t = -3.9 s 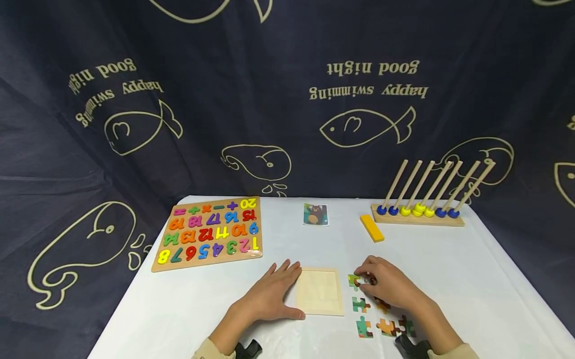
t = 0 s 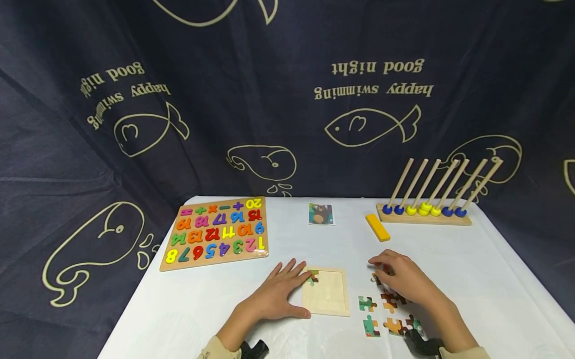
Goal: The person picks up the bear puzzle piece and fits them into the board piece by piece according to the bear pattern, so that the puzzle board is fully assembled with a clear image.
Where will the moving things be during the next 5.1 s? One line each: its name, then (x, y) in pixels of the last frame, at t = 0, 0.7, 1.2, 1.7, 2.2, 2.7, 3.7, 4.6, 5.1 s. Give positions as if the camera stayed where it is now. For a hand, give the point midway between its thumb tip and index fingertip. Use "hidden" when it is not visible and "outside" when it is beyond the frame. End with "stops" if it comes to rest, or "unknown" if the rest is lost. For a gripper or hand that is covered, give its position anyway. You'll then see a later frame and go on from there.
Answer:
bear head top puzzle piece: (376, 279) (379, 275) (368, 274) (353, 273) (336, 276) (325, 278) stops
right hand: (373, 269) (382, 279) (371, 277) (355, 276) (338, 279) (327, 282) (327, 280) (360, 270) (394, 274)

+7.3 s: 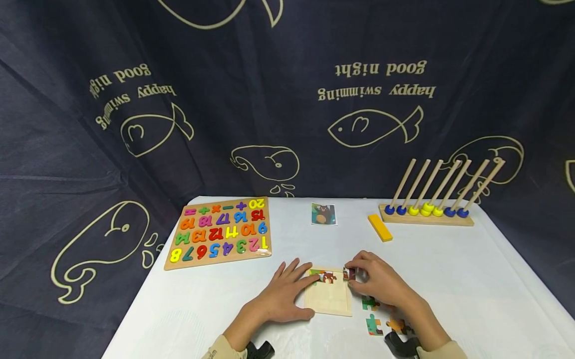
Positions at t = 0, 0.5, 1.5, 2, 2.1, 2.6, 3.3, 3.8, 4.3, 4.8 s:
teal green edge puzzle piece: (368, 303) (368, 303) (368, 303) (368, 303) (368, 303) (368, 303) (367, 301) (366, 299) (353, 291) (330, 288)
right hand: (348, 278) (338, 282) (341, 280) (363, 271) (368, 272) (376, 295) (371, 303) (369, 305) (357, 295) (335, 290)

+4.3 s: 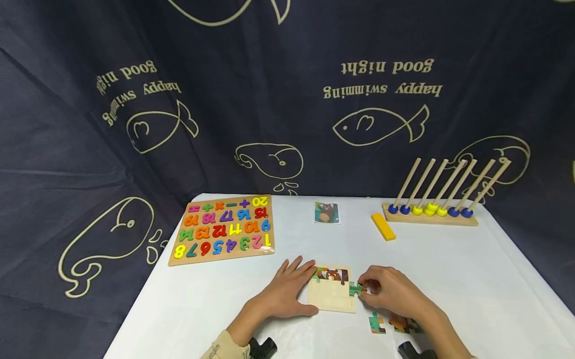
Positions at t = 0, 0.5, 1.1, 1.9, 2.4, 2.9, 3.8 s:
teal green edge puzzle piece: (357, 289) (334, 286) (321, 285) stops
right hand: (360, 293) (339, 289) (325, 286) (322, 288) (325, 288) (326, 285) (386, 286)

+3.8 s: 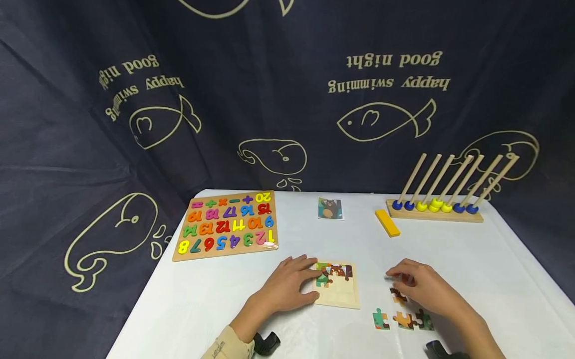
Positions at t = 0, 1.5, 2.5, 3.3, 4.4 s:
brown and orange center puzzle piece: (398, 295) (381, 288) (346, 284) (333, 284) (334, 284)
right hand: (391, 282) (384, 289) (349, 280) (338, 286) (352, 276)

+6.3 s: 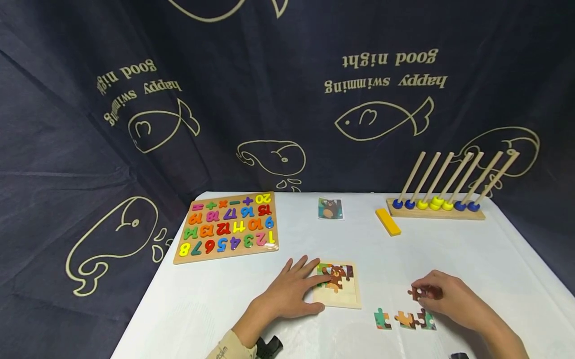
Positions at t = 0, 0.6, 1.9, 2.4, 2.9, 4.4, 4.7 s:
dark brown and green edge puzzle piece: (419, 292) (418, 293) (401, 284) (387, 282) (375, 281) (350, 282) (349, 282)
right hand: (417, 298) (413, 299) (394, 288) (382, 284) (372, 285) (348, 287) (346, 286)

